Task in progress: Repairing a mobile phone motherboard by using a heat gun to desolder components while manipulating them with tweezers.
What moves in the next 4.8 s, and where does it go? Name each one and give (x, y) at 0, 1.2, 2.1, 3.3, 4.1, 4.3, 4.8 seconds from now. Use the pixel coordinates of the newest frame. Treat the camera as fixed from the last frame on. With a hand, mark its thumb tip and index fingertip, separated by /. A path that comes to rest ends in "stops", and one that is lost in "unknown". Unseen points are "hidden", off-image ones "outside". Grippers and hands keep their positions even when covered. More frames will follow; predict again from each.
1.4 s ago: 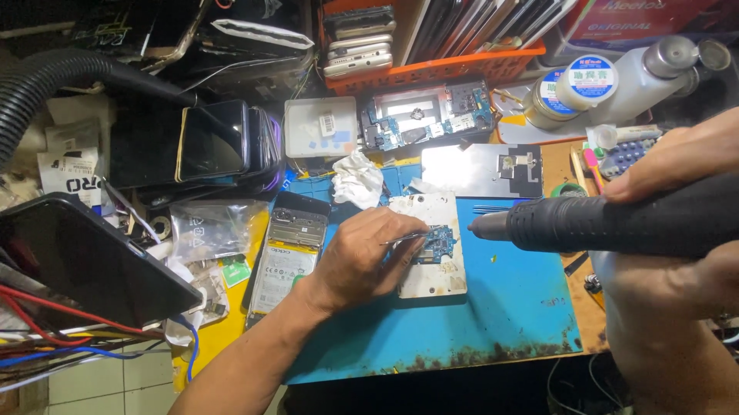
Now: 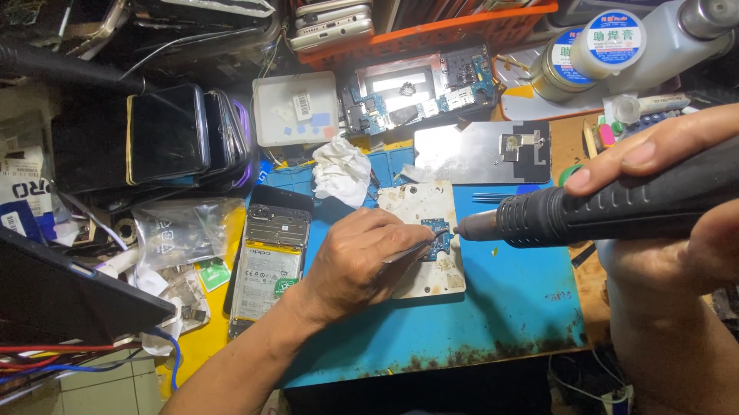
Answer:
right hand: (737, 206)/(639, 161) (726, 218)/(646, 193) (715, 206)/(630, 172) (728, 212)/(638, 179) (720, 213)/(634, 187) (721, 210)/(635, 188) (727, 203)/(627, 166)

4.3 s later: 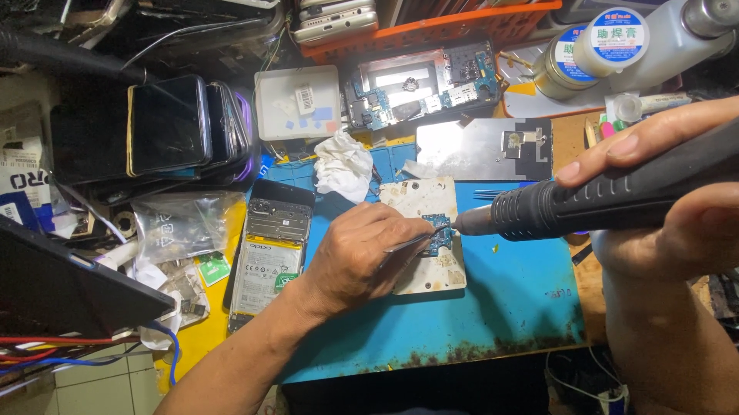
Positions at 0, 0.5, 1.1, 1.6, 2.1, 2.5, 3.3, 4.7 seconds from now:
black hot air gun: (605, 199) (606, 198) (596, 201) (601, 196) (603, 196) (595, 200) stops
right hand: (725, 204)/(638, 184) (732, 197)/(630, 162) (717, 204)/(620, 167) (722, 199)/(627, 174) (718, 201)/(632, 169) (708, 217)/(650, 207) (696, 231)/(620, 167) (702, 233)/(618, 172)

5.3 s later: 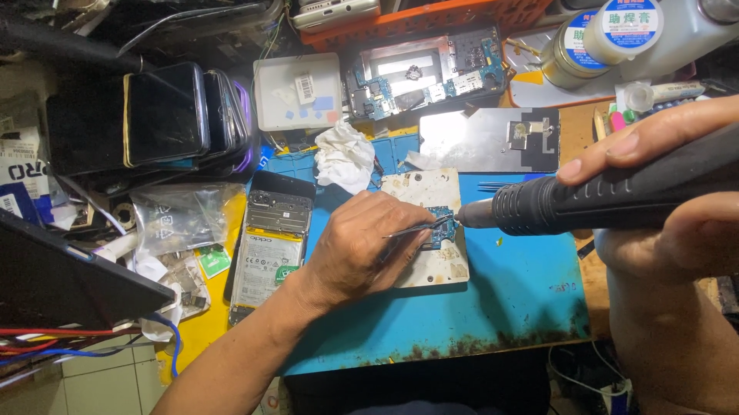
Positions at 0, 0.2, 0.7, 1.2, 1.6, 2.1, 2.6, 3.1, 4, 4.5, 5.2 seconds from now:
black hot air gun: (605, 195) (604, 194) (604, 196) (637, 229) (605, 232) (622, 218) (618, 213) (612, 213) (608, 214) stops
curved metal tweezers: (415, 228) (415, 228) (416, 226) (412, 202) (401, 205) (408, 211) (419, 216) stops
left hand: (428, 229)/(429, 220) (428, 229)/(430, 220) (428, 229)/(428, 221) (425, 217)/(423, 205) (417, 220)/(421, 203) (419, 221)/(420, 210) (426, 223)/(428, 213) stops
right hand: (722, 224)/(636, 168) (722, 230)/(630, 157) (722, 227)/(633, 157) (732, 291)/(626, 180) (680, 280)/(598, 170) (673, 266)/(592, 171) (701, 255)/(607, 170) (707, 271)/(615, 164) (704, 271)/(620, 164) (703, 266)/(618, 163) (711, 255)/(623, 174)

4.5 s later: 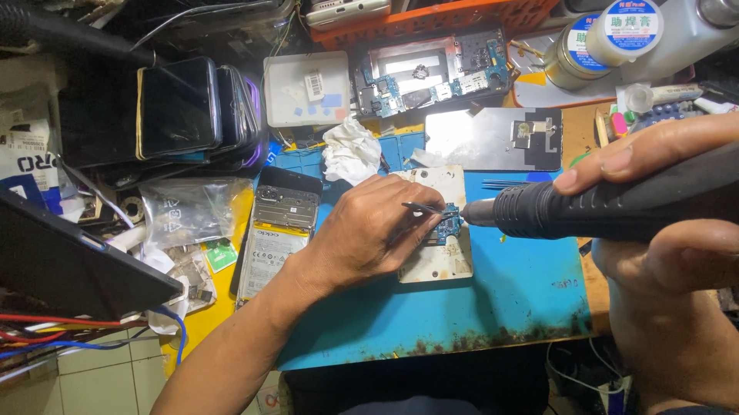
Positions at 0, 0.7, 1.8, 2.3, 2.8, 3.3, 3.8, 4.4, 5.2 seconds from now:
black hot air gun: (614, 204) (614, 202) (641, 196) outside outside outside outside outside outside
curved metal tweezers: (427, 209) (423, 207) (402, 178) (472, 131) (462, 148) (422, 150) (447, 134) (485, 133) (482, 140)
left hand: (437, 218)/(439, 206) (435, 215)/(436, 206) (417, 191)/(419, 173) (491, 150)/(487, 140) (483, 173)/(483, 155) (448, 166)/(455, 150) (466, 153)/(470, 138) (501, 153)/(496, 142) (497, 161)/(497, 153)
right hand: (711, 250)/(625, 158) (716, 242)/(628, 170) outside/(659, 152) outside outside outside outside outside outside

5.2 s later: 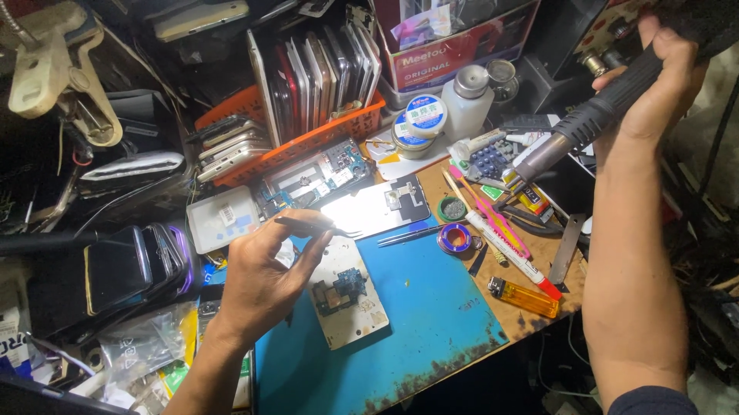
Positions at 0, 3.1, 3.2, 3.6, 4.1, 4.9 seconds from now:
black hot air gun: (614, 99) hidden (508, 230) (380, 226) (364, 215) (379, 210)
curved metal tweezers: (314, 227) (310, 237) (299, 258) (301, 279) (310, 282) (314, 284)
left hand: (330, 237)/(328, 232) (325, 246)/(321, 245) (314, 268)/(312, 262) (316, 290)/(311, 280) (323, 290)/(316, 279) (325, 293)/(320, 281)

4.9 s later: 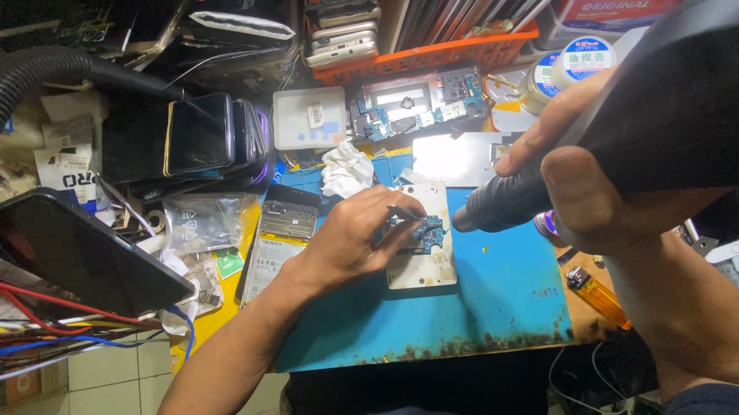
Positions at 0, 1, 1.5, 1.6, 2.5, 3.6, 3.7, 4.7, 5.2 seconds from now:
black hot air gun: (600, 150) (730, 106) (708, 116) (710, 114) (696, 139) (570, 158) (569, 158) stops
curved metal tweezers: (409, 216) (493, 122) (491, 129) (490, 128) (457, 140) (404, 214) stops
left hand: (417, 228)/(418, 215) (499, 139)/(502, 133) (496, 145)/(499, 134) (497, 144)/(499, 132) (473, 153)/(466, 147) (413, 226)/(414, 214) stops
right hand: (545, 146)/(536, 144) outside/(707, 61) (700, 178)/(656, 79) (724, 138)/(655, 83) (734, 75)/(683, 73) (519, 156)/(519, 152) (514, 162)/(514, 154) (511, 165)/(512, 152) (507, 162)/(508, 161)

